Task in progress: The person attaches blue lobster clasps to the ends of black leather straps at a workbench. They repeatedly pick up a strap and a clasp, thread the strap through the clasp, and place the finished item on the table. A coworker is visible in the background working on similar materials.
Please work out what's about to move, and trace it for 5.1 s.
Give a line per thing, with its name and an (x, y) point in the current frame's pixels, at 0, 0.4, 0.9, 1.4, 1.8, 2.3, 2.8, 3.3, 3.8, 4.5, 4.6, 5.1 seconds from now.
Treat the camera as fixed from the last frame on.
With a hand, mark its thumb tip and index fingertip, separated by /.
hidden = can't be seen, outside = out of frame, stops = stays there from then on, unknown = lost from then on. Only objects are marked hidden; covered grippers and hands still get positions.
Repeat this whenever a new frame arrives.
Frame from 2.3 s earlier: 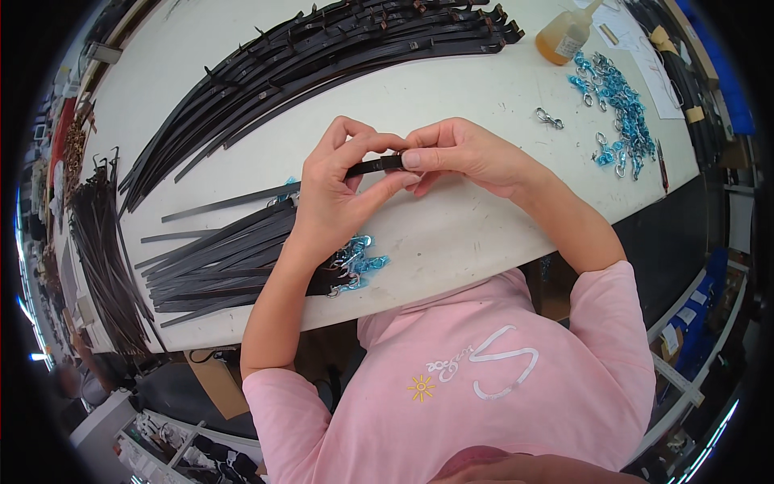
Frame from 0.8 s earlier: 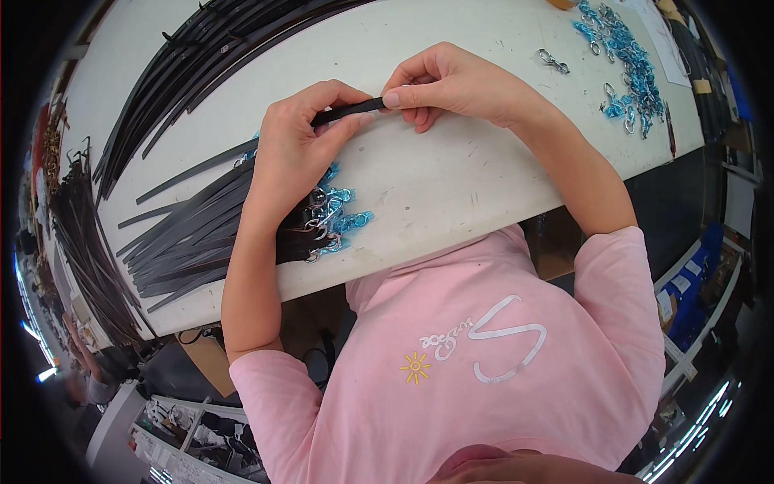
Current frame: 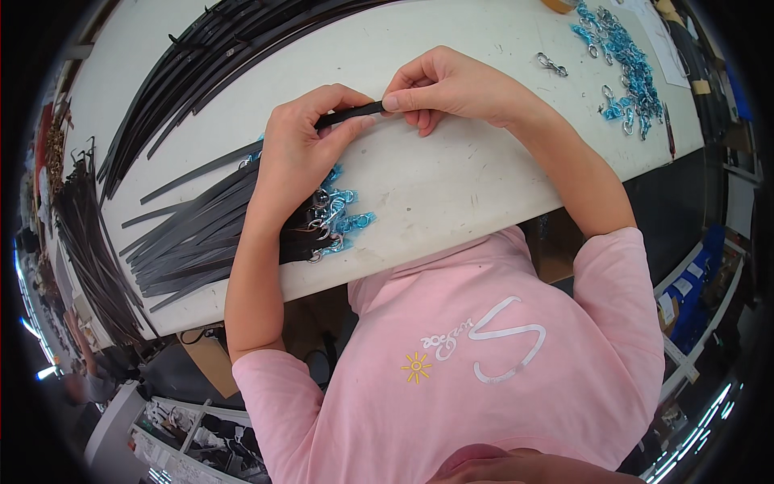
black leather strap with blue clasp: (348, 114) (351, 111) (347, 111) (373, 106) (368, 102) (373, 102) (382, 98) (383, 97) (371, 103) (381, 95) stops
left hand: (367, 123)/(362, 108) (376, 120)/(370, 98) (367, 117)/(361, 105) (364, 110)/(365, 105) (357, 100)/(372, 112) (368, 102)/(377, 111) (374, 103)/(369, 115) (377, 100)/(375, 112) (363, 95)/(377, 111) (378, 100)/(378, 108) stops
right hand: (386, 106)/(392, 116) (381, 105)/(387, 113) (386, 101)/(382, 104) (389, 103)/(393, 107) (390, 97)/(396, 102) stops

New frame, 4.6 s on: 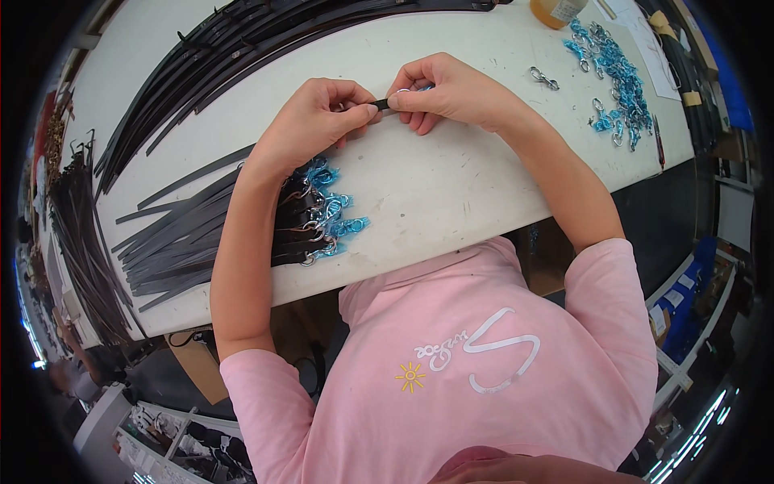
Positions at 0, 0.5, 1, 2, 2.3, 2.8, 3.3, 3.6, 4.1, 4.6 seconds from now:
left hand: (374, 109)/(374, 117) (372, 111)/(374, 114) (370, 104)/(369, 113) (371, 115)/(367, 100) (375, 114)/(370, 100) (373, 115)/(370, 100) (378, 107)/(370, 111) stops

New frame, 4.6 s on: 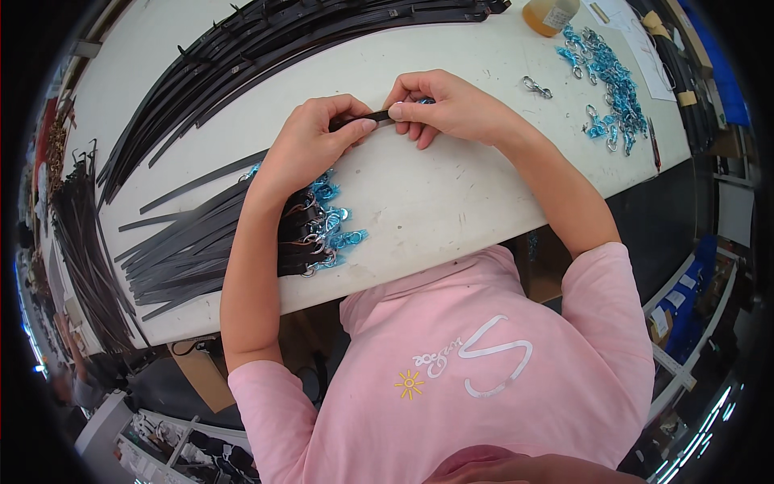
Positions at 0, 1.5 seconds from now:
left hand: (370, 122)/(367, 127) (353, 130)/(351, 138)
right hand: (390, 111)/(391, 118) (374, 121)/(385, 136)

